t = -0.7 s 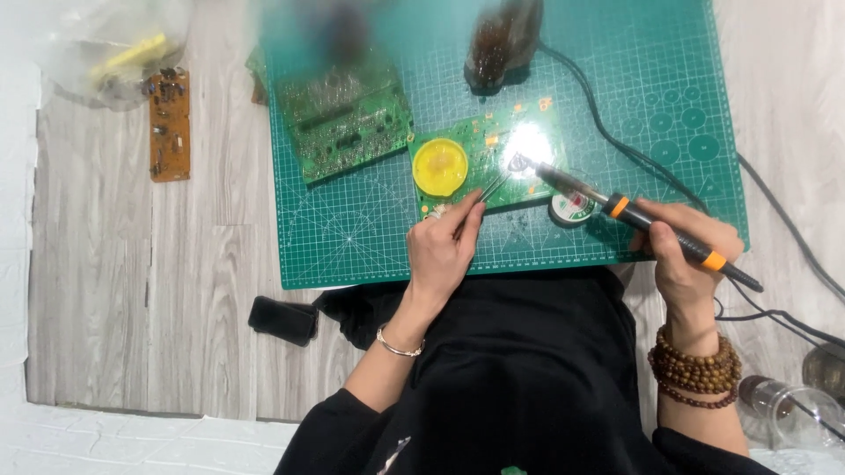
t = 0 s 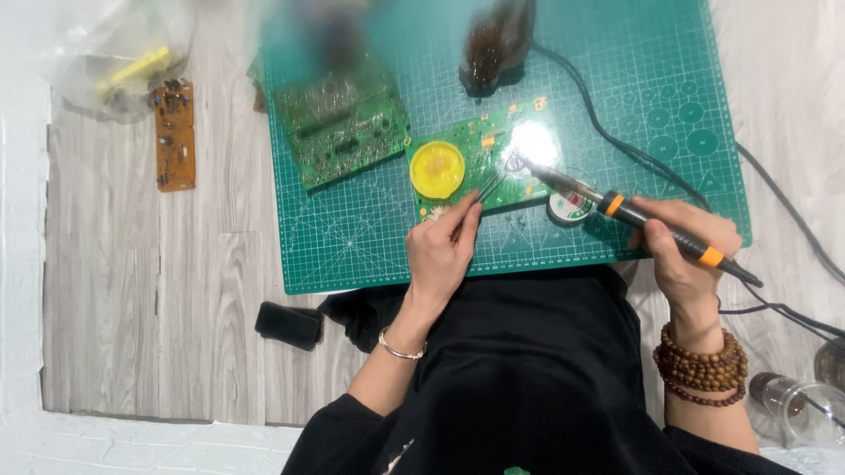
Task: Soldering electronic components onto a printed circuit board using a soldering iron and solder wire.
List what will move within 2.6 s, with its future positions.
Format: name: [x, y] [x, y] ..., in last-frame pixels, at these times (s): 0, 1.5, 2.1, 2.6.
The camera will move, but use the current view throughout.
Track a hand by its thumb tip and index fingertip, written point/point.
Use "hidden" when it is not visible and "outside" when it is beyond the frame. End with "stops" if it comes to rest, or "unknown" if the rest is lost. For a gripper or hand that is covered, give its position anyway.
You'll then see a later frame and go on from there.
black and orange soldering iron: [636, 216] [639, 211] [644, 214] [658, 211]
right hand: [643, 220]/[637, 201] [649, 214]/[639, 196] [659, 217]/[647, 199] [684, 211]/[661, 197]

